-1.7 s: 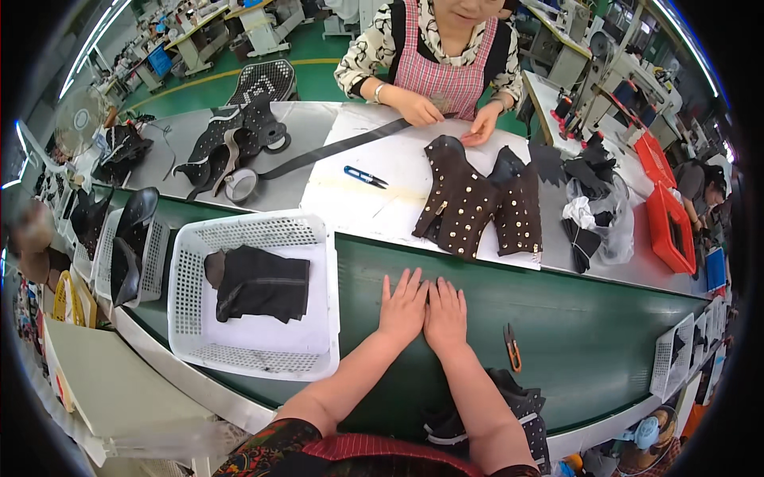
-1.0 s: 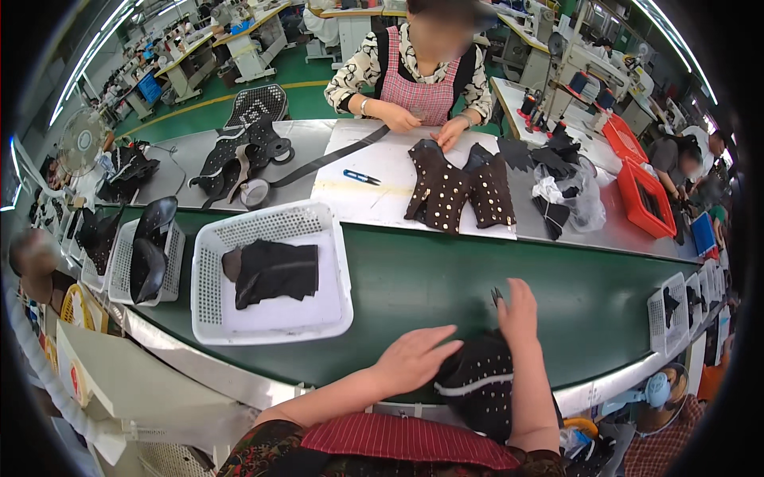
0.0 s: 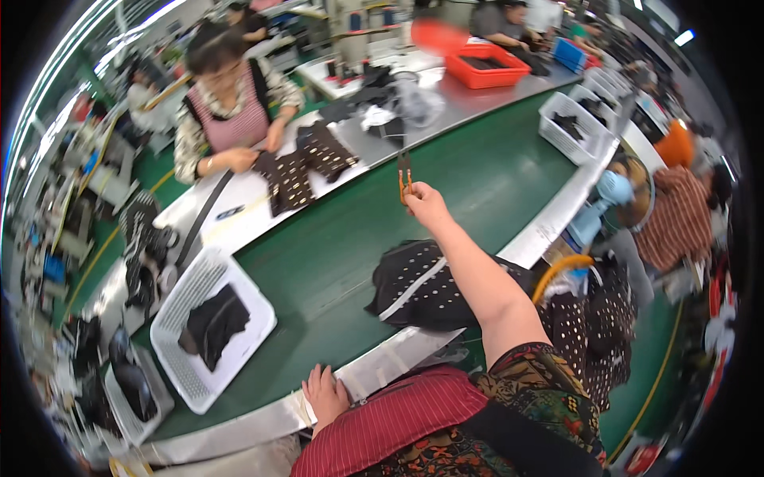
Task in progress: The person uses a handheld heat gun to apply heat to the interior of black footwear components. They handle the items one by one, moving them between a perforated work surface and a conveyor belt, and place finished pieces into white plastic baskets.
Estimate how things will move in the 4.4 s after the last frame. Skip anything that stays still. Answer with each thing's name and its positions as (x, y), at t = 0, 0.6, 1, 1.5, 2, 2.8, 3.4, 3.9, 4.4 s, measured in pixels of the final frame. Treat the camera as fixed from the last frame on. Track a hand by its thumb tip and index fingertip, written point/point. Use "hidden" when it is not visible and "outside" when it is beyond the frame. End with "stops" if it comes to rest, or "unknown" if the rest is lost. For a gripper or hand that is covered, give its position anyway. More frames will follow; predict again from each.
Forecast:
orange thread snips: (405, 178) (554, 279) (554, 230) (567, 206) (556, 211) (539, 218) (574, 173) hidden hidden
left hand: (341, 384)/(328, 369) (372, 337)/(370, 315) (352, 334)/(337, 314) (381, 342)/(364, 327) (391, 336)/(375, 336) (392, 340)/(376, 335) (373, 344)/(362, 340) (372, 349)/(359, 344) (384, 351)/(373, 344)
right hand: (405, 195)/(403, 196) (549, 280)/(549, 267) (551, 226)/(543, 223) (559, 204)/(554, 207) (547, 220)/(544, 217) (538, 219)/(539, 212) (571, 173)/(573, 167) (582, 166)/(585, 158) (577, 157)/(574, 149)

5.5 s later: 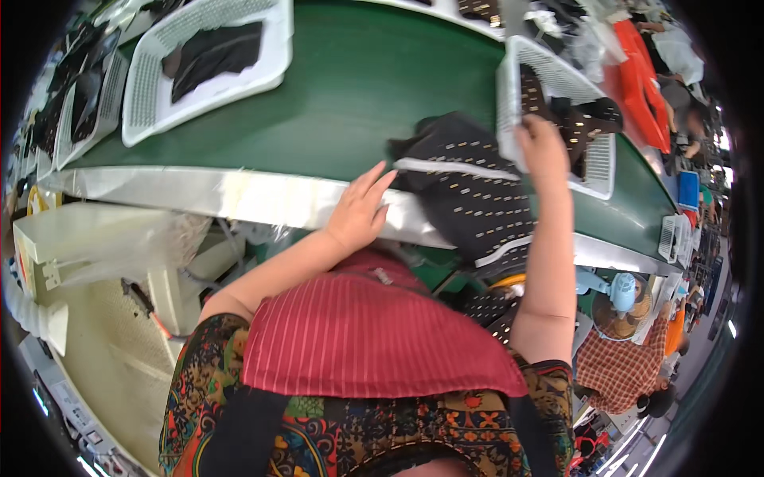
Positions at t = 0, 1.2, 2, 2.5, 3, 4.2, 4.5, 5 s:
black and brown studded boot upper: (587, 125) (586, 129) (241, 308) (172, 382) (137, 415) (138, 394) (145, 383) (144, 361)
black handheld heat gun: (136, 296) (136, 296) (136, 296) (136, 296) (136, 296) (136, 296) (136, 296) (125, 274)
left hand: (384, 207)/(391, 172) (258, 241)/(254, 218) (216, 229)/(222, 178) (186, 326)/(182, 298) (153, 399)/(152, 389) (145, 390)/(142, 384) (139, 356)/(140, 358) (130, 355)/(133, 346)
right hand: (518, 126)/(528, 118) (570, 135)/(584, 146) (364, 295)/(338, 296) (242, 358)/(229, 367) (192, 392)/(179, 394) (117, 343)/(109, 335) (122, 284)/(113, 271) (135, 273)/(140, 267)

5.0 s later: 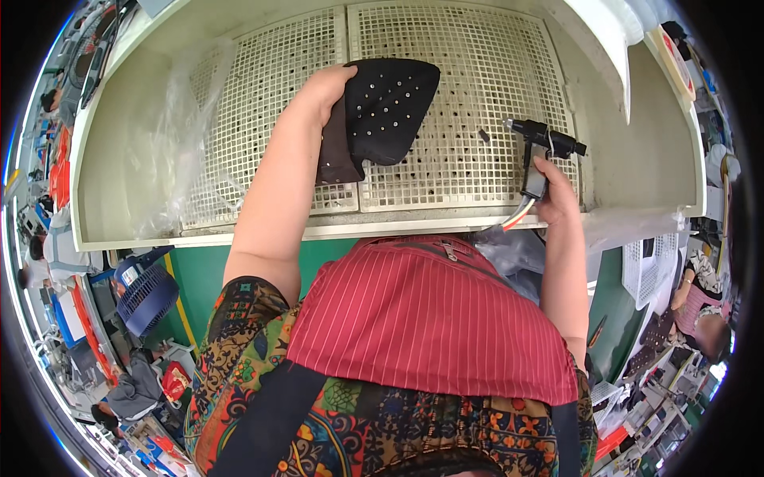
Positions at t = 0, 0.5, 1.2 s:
black handheld heat gun: (541, 143) (484, 106) (488, 96)
right hand: (537, 157)/(531, 155) (466, 136)/(472, 118) (477, 127)/(483, 108)

